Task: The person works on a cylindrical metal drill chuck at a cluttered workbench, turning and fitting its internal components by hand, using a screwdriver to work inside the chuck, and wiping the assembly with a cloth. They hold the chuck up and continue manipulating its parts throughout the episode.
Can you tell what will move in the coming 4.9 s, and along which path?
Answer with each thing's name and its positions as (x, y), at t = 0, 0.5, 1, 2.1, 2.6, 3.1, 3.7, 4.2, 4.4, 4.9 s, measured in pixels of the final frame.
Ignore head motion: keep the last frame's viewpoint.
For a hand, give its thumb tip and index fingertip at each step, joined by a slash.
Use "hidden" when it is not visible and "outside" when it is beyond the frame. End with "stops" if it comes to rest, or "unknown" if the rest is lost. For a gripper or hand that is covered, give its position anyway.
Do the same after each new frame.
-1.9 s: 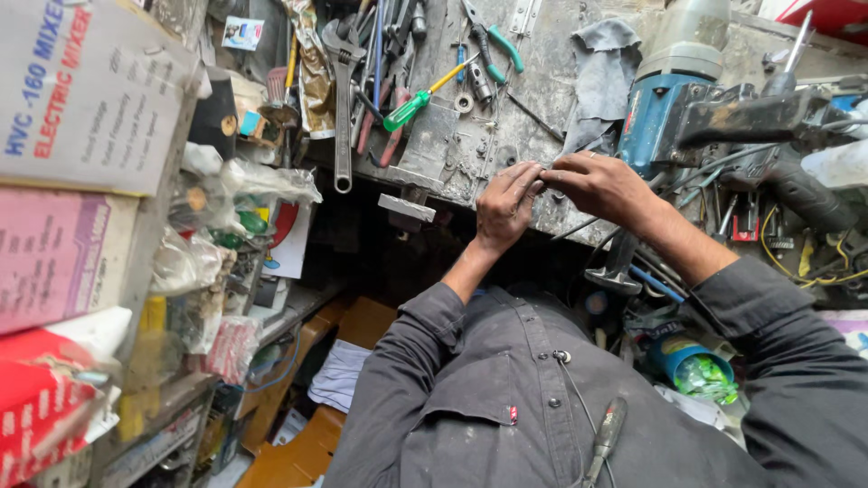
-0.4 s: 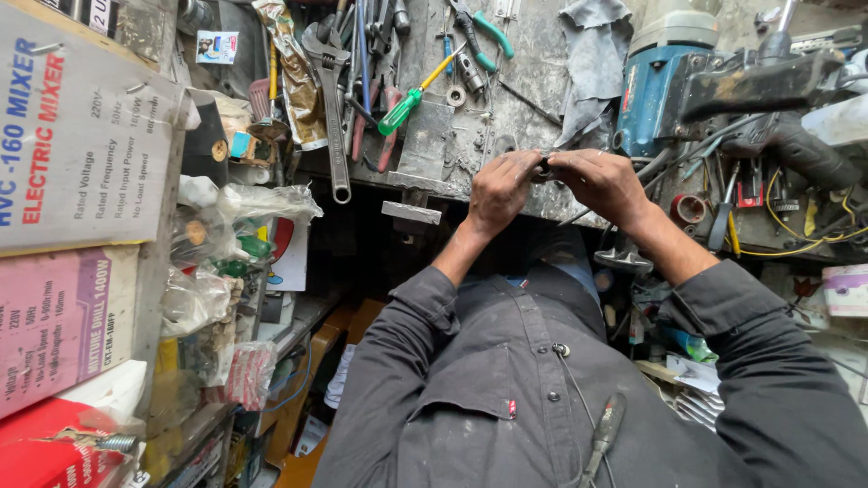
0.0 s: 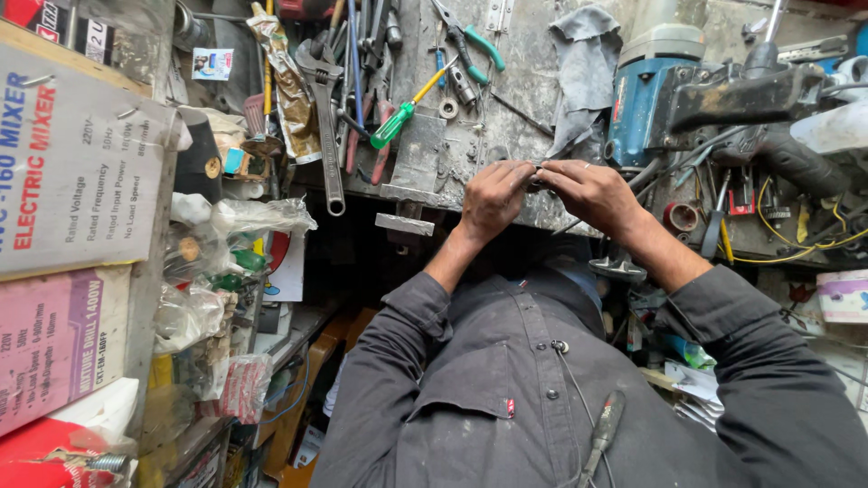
left hand: (521, 181)/(531, 166) (527, 177)/(532, 166) (537, 177)/(534, 170) (546, 188)/(535, 179) (548, 190)/(536, 181) (546, 186)/(534, 179) stops
right hand: (553, 185)/(540, 171) (544, 170)/(542, 155) (542, 171)/(542, 161) (541, 180)/(552, 170) (542, 181)/(551, 173) (541, 179)/(552, 169) (534, 178)/(540, 163) (527, 179)/(538, 161) (528, 177)/(538, 162) (541, 180)/(547, 167)

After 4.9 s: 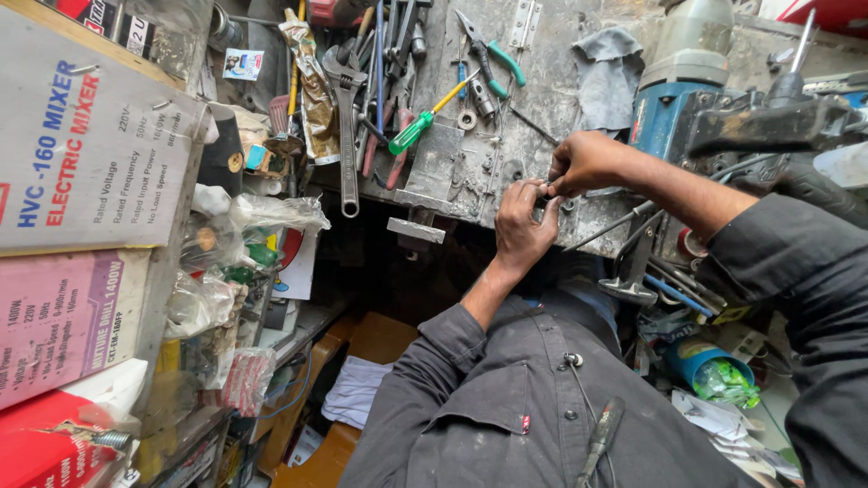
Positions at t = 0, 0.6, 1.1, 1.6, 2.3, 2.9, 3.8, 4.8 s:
right hand: (554, 195)/(560, 182) (555, 192)/(555, 186) (553, 189)/(558, 178) (556, 189)/(560, 180) (555, 191)/(556, 181) (548, 194)/(558, 183) (552, 188)/(555, 178) (395, 135)/(401, 103)

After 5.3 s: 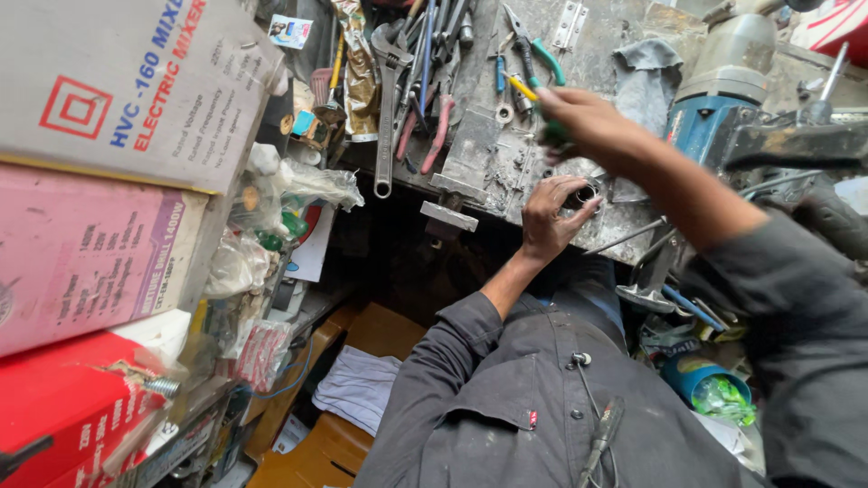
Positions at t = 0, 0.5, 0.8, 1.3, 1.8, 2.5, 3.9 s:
green and yellow screwdriver: (537, 103) (699, 215) (683, 233) (678, 227) (672, 221) (668, 215) (664, 211)
right hand: (537, 89)/(537, 124) (722, 252)/(723, 215) (704, 261)/(707, 229) (698, 250)/(700, 224) (698, 241)/(699, 218) (694, 237)/(698, 213) (685, 229)/(689, 208)

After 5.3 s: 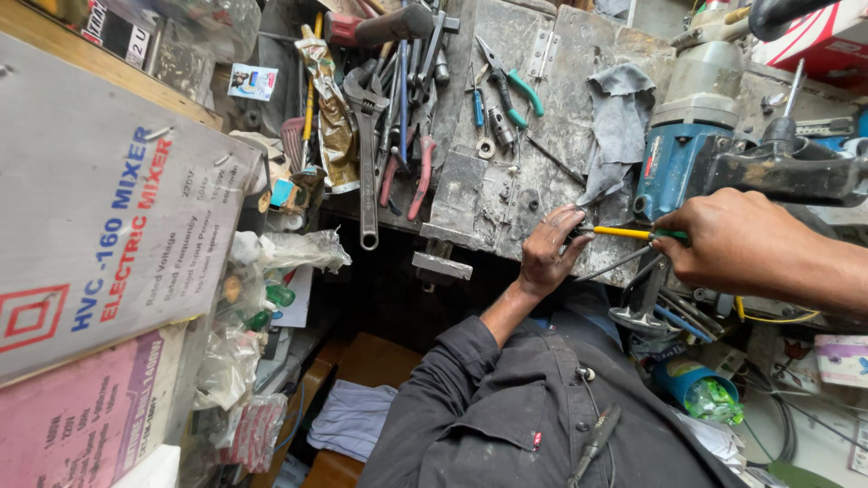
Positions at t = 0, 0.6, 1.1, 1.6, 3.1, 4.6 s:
cylindrical metal drill chuck: (575, 230) (569, 228) (548, 241) stops
green and yellow screwdriver: (644, 235) (658, 248) (691, 299) (682, 303) (611, 269) (620, 281)
left hand: (591, 238)/(582, 214) (585, 237)/(570, 206) (573, 246)/(562, 230) (570, 250)/(562, 230) (583, 263)/(564, 230) (584, 259)/(562, 226)
right hand: (667, 253)/(666, 236) (685, 269)/(683, 251) (722, 322)/(711, 302) (713, 333)/(705, 311) (646, 313)/(627, 270) (641, 315)/(634, 289)

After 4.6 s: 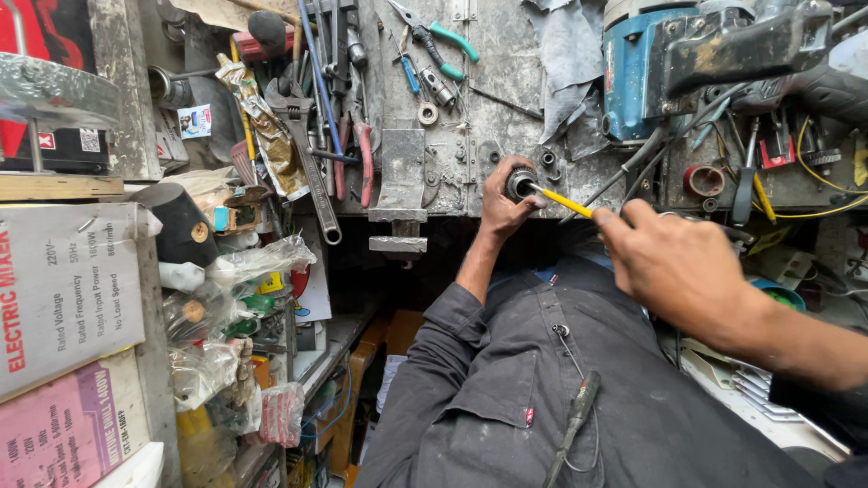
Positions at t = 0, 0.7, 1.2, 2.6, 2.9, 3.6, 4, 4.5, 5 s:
green and yellow screwdriver: (586, 213) (560, 199) (569, 201) (567, 210) (567, 209) (561, 219) (558, 206) (590, 213) (583, 201)
left hand: (555, 197)/(533, 166) (540, 186)/(532, 159) (553, 201)/(536, 165) (546, 194)/(531, 161) (546, 194)/(532, 161) (541, 199)/(532, 165) (543, 189)/(533, 158) (560, 202)/(534, 169) (565, 203)/(535, 172)
right hand: (613, 245)/(604, 218) (591, 231)/(582, 196) (592, 228)/(588, 202) (599, 252)/(586, 211) (598, 251)/(586, 210) (589, 258)/(580, 218) (585, 244)/(580, 210) (610, 248)/(615, 222) (610, 225)/(616, 211)

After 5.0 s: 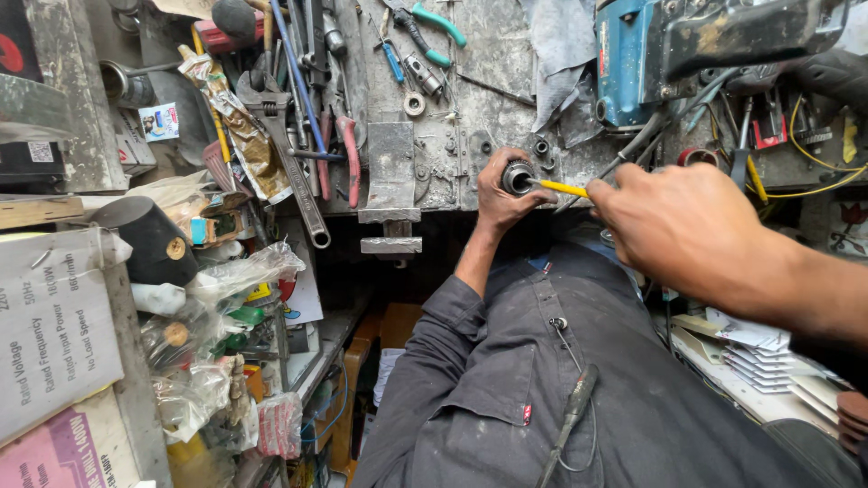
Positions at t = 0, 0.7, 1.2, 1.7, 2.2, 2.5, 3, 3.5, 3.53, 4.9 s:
green and yellow screwdriver: (582, 192) (548, 185) (554, 180) (648, 186) (630, 193) (629, 196) (554, 201) (558, 199) (557, 198) (604, 197)
left hand: (560, 192)/(528, 161) (559, 180)/(538, 159) (558, 182)/(531, 160) (535, 174)/(509, 151) (553, 186)/(507, 164) (554, 190)/(525, 165) (556, 186)/(526, 173) (557, 186)/(528, 173) (557, 186)/(528, 173) (547, 183)/(529, 172)
right hand: (611, 217)/(616, 202) (578, 217)/(590, 218) (588, 205)/(596, 197) (670, 205)/(665, 176) (653, 217)/(654, 184) (650, 223)/(653, 194) (589, 230)/(583, 208) (598, 232)/(587, 209) (598, 232)/(586, 209) (641, 238)/(645, 208)

